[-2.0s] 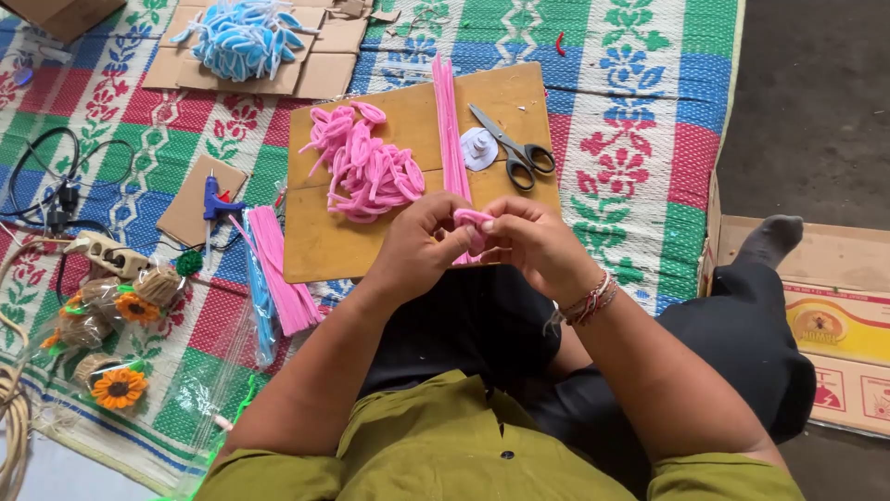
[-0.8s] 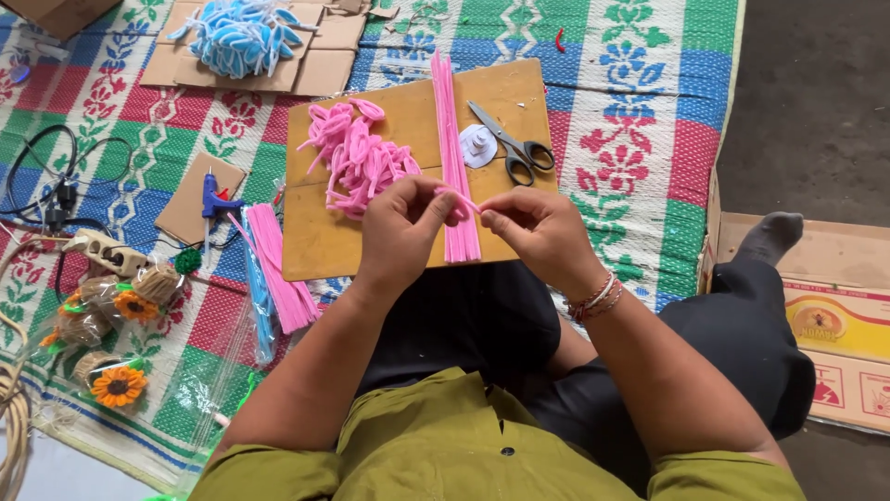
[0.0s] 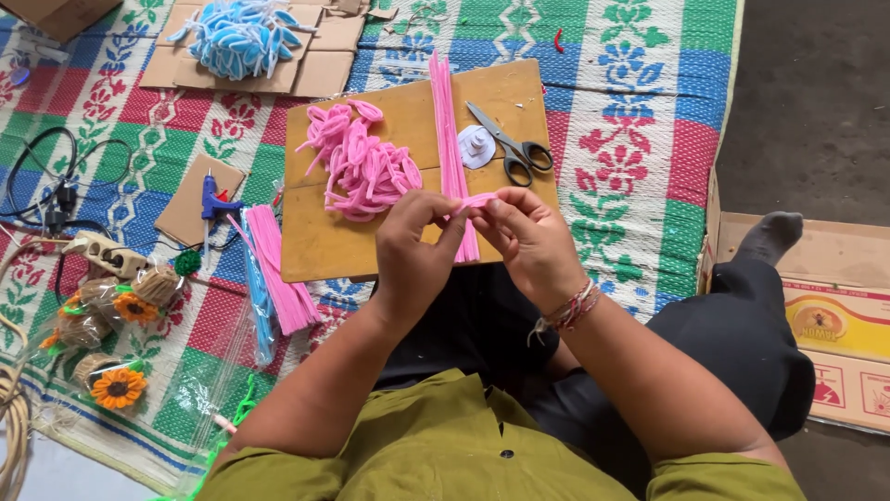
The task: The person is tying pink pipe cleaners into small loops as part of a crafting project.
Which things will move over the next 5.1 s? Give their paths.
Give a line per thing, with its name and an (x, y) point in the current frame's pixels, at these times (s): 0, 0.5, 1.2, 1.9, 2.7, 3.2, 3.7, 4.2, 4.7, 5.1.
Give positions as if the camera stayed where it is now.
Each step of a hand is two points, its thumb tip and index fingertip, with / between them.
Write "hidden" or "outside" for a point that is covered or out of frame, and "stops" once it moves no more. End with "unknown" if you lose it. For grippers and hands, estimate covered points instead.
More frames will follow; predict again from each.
pink pipe cleaner: (470, 205) (462, 203) (467, 221) (462, 221) (460, 222) (457, 217) (467, 231) (468, 241) (453, 224) (450, 224)
left hand: (467, 206)/(461, 206) (458, 205)/(451, 208) (463, 216)/(458, 212) (455, 215)/(451, 208) (450, 208)/(450, 202) (461, 217)/(457, 221) (472, 219)/(473, 219) (460, 226)/(463, 221) (450, 209)/(460, 211) (447, 204)/(452, 206)
right hand: (493, 201)/(498, 198) (470, 217)/(474, 213) (479, 239)/(495, 225) (478, 245)/(478, 236) (477, 230)/(470, 230) (464, 233)/(464, 220) (474, 229)/(469, 232) (470, 237)/(463, 240) (457, 249)/(455, 220) (460, 251)/(454, 228)

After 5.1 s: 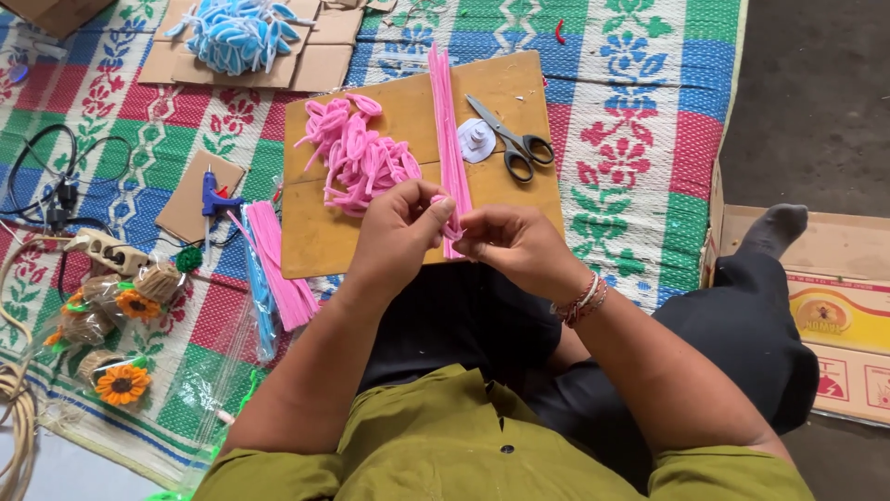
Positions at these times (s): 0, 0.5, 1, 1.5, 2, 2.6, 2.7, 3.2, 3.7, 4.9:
pink pipe cleaner: (449, 220) (457, 233) (467, 212) (469, 203) (471, 204) (482, 212) (484, 211) (487, 208) (482, 218) (403, 186)
left hand: (446, 200)/(451, 202) (457, 209)/(455, 220) (460, 204)/(458, 197) (462, 210)/(459, 193) (474, 218)/(473, 205) (473, 218)/(470, 209) (472, 212)/(470, 210) (482, 215)/(481, 214) (472, 221)/(475, 225) (408, 174)/(412, 177)
right hand: (459, 247)/(454, 223) (459, 236)/(450, 239) (467, 221)/(475, 225) (477, 213)/(480, 208) (477, 213)/(479, 213) (484, 229)/(484, 221) (482, 227)/(479, 222) (481, 225)/(478, 217) (484, 217)/(478, 218) (479, 247)/(484, 210)

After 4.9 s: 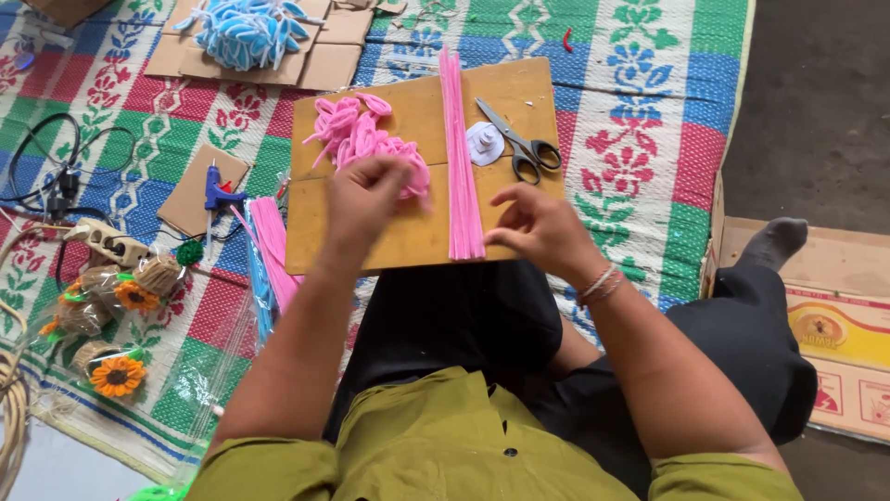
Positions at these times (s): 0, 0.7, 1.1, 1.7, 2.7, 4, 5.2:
bundle of straight pink pipe cleaners: (458, 156) (458, 156) (458, 156) (458, 156) (441, 125) (476, 138) (482, 139)
left hand: (418, 166)/(422, 170) (355, 109)/(333, 72) (395, 139)/(372, 110) (330, 72)/(367, 90) (346, 18)/(352, 15) (456, 102)/(447, 97) (386, 45)/(396, 32)
right hand: (486, 243)/(492, 207) (513, 204)/(517, 198) (511, 198)/(509, 200) (514, 183)/(511, 185) (428, 162)/(451, 161) (469, 140)/(472, 141) (438, 73)/(432, 80)

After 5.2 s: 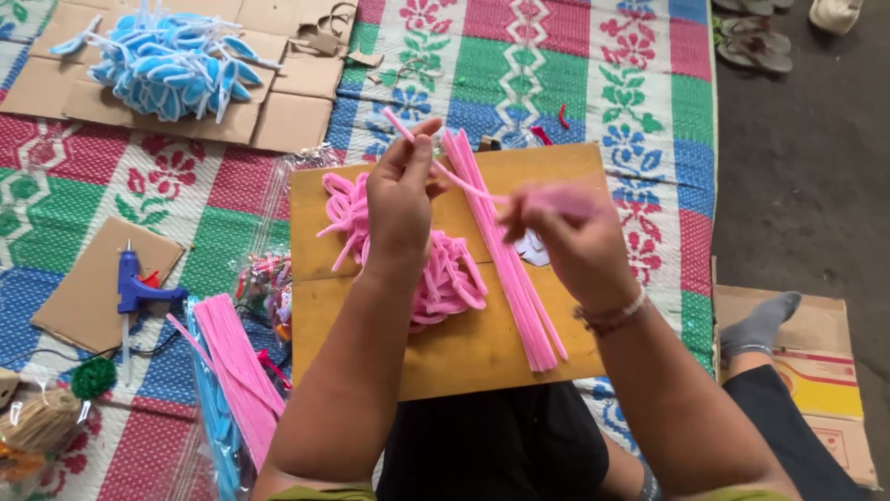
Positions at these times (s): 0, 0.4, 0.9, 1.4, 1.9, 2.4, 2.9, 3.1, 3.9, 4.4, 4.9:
pink pipe cleaner: (476, 191) (471, 118) (527, 136) (520, 149) (508, 167) (501, 177) (504, 167) (500, 171) (497, 169) (490, 170) (488, 166)
left hand: (425, 143)/(435, 125) (397, 144)/(427, 113) (486, 168)/(493, 121) (487, 178)/(490, 165) (478, 172)/(487, 172) (472, 169)/(487, 167) (472, 160)/(483, 155) (480, 192)/(488, 192) (485, 193)/(497, 186) (494, 184)/(496, 168) (485, 178)/(495, 168)
right hand: (524, 212)/(510, 217) (511, 173)/(499, 158) (502, 149)/(493, 139) (503, 147)/(499, 141) (486, 155)/(484, 148) (492, 169)/(472, 155) (496, 163)/(487, 163) (490, 166)/(487, 159) (496, 162)/(490, 149) (500, 161)/(497, 160) (496, 163)/(489, 158)

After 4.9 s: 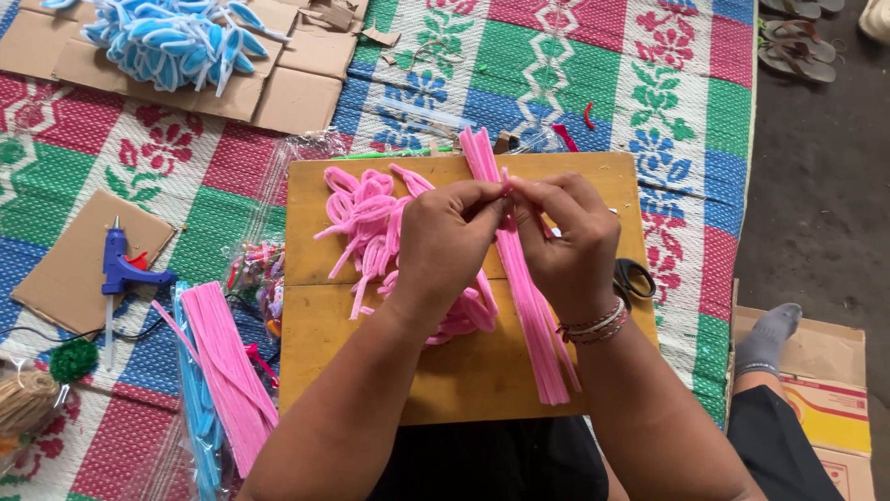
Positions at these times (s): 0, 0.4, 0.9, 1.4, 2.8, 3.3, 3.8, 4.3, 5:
pink pipe cleaner: (508, 192) (504, 192) (502, 186) (498, 180) (517, 195) (521, 194) (536, 198) (521, 192) (516, 188)
left hand: (503, 204)/(515, 194) (495, 198)/(508, 185) (498, 191)/(504, 179) (494, 178)/(490, 174) (501, 215)/(514, 215) (507, 213)/(517, 193) (523, 214)/(536, 198) (517, 201)/(524, 195) (510, 202)/(517, 191)
right hand: (518, 190)/(511, 184) (515, 197)/(500, 185) (516, 193)/(511, 167) (513, 198)/(508, 192) (530, 190)/(526, 184) (528, 187)/(535, 180) (546, 191)/(544, 196) (530, 188)/(519, 186) (523, 197)/(511, 188)

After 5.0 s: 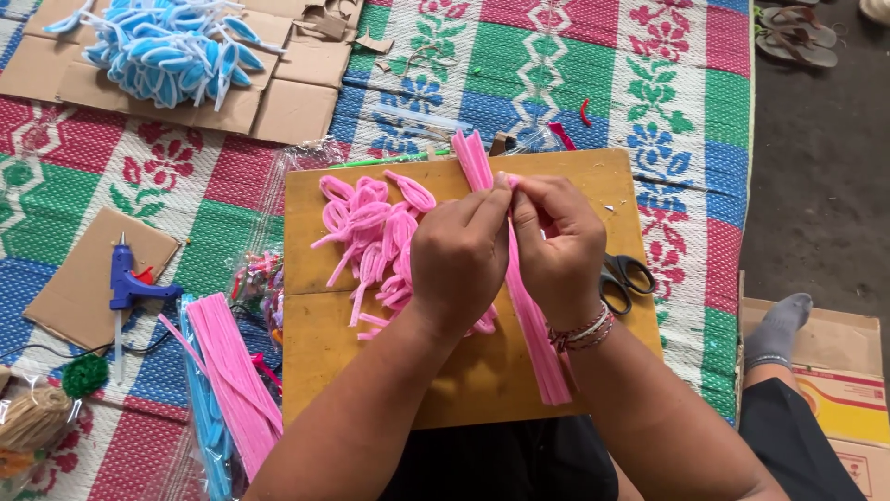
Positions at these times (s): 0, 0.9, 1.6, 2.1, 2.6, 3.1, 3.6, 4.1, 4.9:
pink pipe cleaner: (510, 184) (486, 179) (504, 208) (508, 193) (512, 187) (505, 186) (501, 189) (487, 182) (494, 182)
left hand: (505, 198)/(511, 187) (495, 184)/(486, 184) (495, 225)/(503, 219) (499, 212)/(507, 215) (510, 203)/(510, 208) (503, 201)/(511, 204) (491, 206)/(507, 211) (485, 194)/(497, 187) (496, 189)/(485, 157)
right hand: (517, 192)/(505, 183) (506, 190)/(498, 184) (502, 205)/(505, 195) (518, 187)/(523, 187) (522, 193)/(516, 187) (517, 197)/(514, 186) (517, 196)/(506, 188) (496, 205)/(499, 179) (506, 202)/(499, 197)

